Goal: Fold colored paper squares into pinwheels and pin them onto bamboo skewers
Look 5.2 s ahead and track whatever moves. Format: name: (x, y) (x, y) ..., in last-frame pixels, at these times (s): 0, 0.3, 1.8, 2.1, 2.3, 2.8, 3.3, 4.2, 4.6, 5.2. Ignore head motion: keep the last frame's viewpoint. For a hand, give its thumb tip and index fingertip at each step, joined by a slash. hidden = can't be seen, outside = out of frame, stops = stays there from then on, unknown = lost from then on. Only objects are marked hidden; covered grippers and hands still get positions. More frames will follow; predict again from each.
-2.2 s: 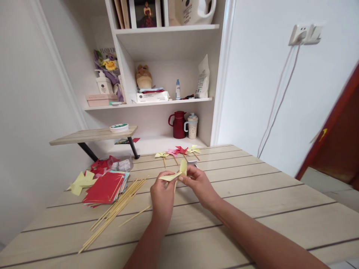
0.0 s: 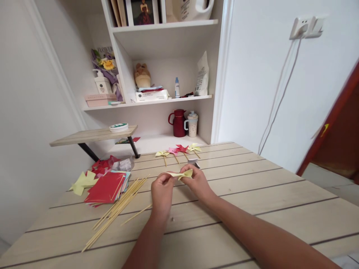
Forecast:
yellow paper pinwheel: (182, 175) (174, 178) (182, 174) (185, 178) (186, 180) (172, 171) (184, 169) (182, 172) (182, 172) (161, 166)
left hand: (176, 176)/(177, 177) (168, 177)/(169, 182) (175, 172)/(181, 174) (165, 168)/(178, 173) (182, 177)/(177, 167) (171, 174)/(161, 166) (170, 169)/(175, 164) (181, 177)/(179, 176) (180, 177)/(178, 175) (160, 170)/(160, 172)
right hand: (181, 178)/(182, 176) (185, 184)/(181, 167) (182, 171)/(183, 172) (183, 166)/(185, 175) (183, 166)/(190, 175) (179, 175)/(184, 156) (185, 166)/(185, 160) (183, 168)/(183, 163) (182, 171)/(183, 162) (181, 172)/(181, 157)

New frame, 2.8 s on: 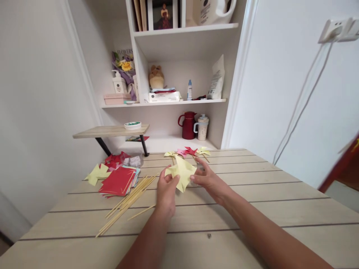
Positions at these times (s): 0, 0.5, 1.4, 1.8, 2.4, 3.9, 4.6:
yellow paper pinwheel: (182, 172) (194, 170) (192, 174) (192, 174) (172, 166) (185, 169) (185, 169)
left hand: (180, 175)/(170, 166) (181, 169)/(184, 165) (191, 178)/(188, 177) (190, 178)/(188, 176) (171, 169)/(170, 171) (186, 173)/(184, 170) (187, 174)/(183, 170)
right hand: (190, 176)/(194, 158) (196, 168)/(195, 162) (194, 169)/(194, 164) (193, 172)/(193, 163) (192, 173)/(192, 158) (191, 172)/(198, 177) (190, 172)/(191, 174)

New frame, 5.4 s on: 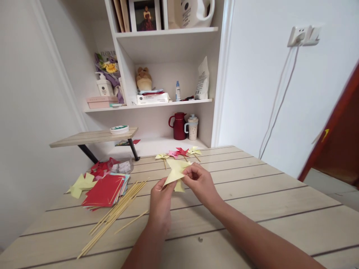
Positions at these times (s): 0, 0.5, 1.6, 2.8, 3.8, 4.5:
yellow paper pinwheel: (176, 173) (175, 179) (180, 180) (169, 177) (173, 175) (180, 181)
left hand: (178, 178)/(175, 174) (176, 180)/(175, 177) (179, 180)/(178, 179) (168, 176)/(168, 177) (175, 177)/(174, 177) (177, 183)/(178, 183)
right hand: (182, 175)/(184, 179) (181, 178)/(179, 162) (180, 178)/(179, 179) (170, 191)/(171, 187) (177, 180)/(182, 184) (181, 185)/(179, 178)

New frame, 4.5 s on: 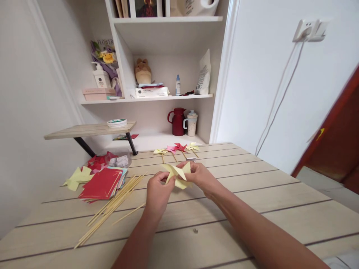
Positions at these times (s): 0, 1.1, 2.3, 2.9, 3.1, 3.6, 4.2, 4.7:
yellow paper pinwheel: (178, 175) (176, 170) (169, 170) (170, 172) (165, 170) (174, 174) (175, 175) (177, 175)
left hand: (175, 176)/(176, 177) (178, 173)/(176, 170) (170, 171)/(170, 170) (173, 172)/(171, 173) (168, 171)/(168, 172) (176, 174)/(175, 174) (179, 175)/(178, 173) (180, 175)/(178, 174)
right hand: (179, 178)/(177, 172) (175, 171)/(175, 171) (176, 172)/(179, 176) (175, 176)/(181, 180) (180, 167)/(184, 172) (180, 171)/(178, 166) (178, 176)/(180, 176) (178, 176)/(183, 176)

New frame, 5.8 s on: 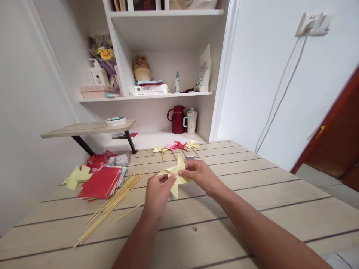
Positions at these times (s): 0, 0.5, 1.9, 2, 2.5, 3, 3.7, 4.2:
yellow paper pinwheel: (177, 173) (178, 170) (173, 166) (169, 165) (163, 164) (158, 164) (133, 156) (121, 177)
single thin bamboo skewer: hidden hidden (197, 153) (198, 151) (213, 172) (215, 178) (217, 189) hidden
bunch of short bamboo skewers: hidden hidden (186, 201) (186, 201) (186, 201) (186, 201) (182, 210) (184, 204)
left hand: (179, 174)/(177, 174) (179, 176)/(173, 167) (173, 170)/(171, 169) (170, 169)/(168, 168) (165, 168)/(162, 168) (160, 167)/(157, 168) (135, 160)/(132, 160) (124, 181)/(123, 175)
right hand: (178, 173)/(182, 175) (180, 170)/(181, 173) (201, 146)/(196, 148) (203, 145)/(199, 149) (215, 175)/(217, 173) unknown

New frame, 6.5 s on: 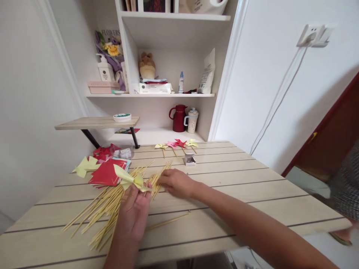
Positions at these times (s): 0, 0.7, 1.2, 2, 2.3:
yellow paper pinwheel: (133, 179) (86, 180) (87, 189) (69, 187) outside
pair of long bamboo skewers: (167, 221) (167, 221) (162, 224) (152, 206) hidden
left hand: (137, 181)/(137, 182) (99, 182)/(95, 179) (101, 191)/(96, 191) (88, 188)/(81, 190) (31, 187)/(10, 192)

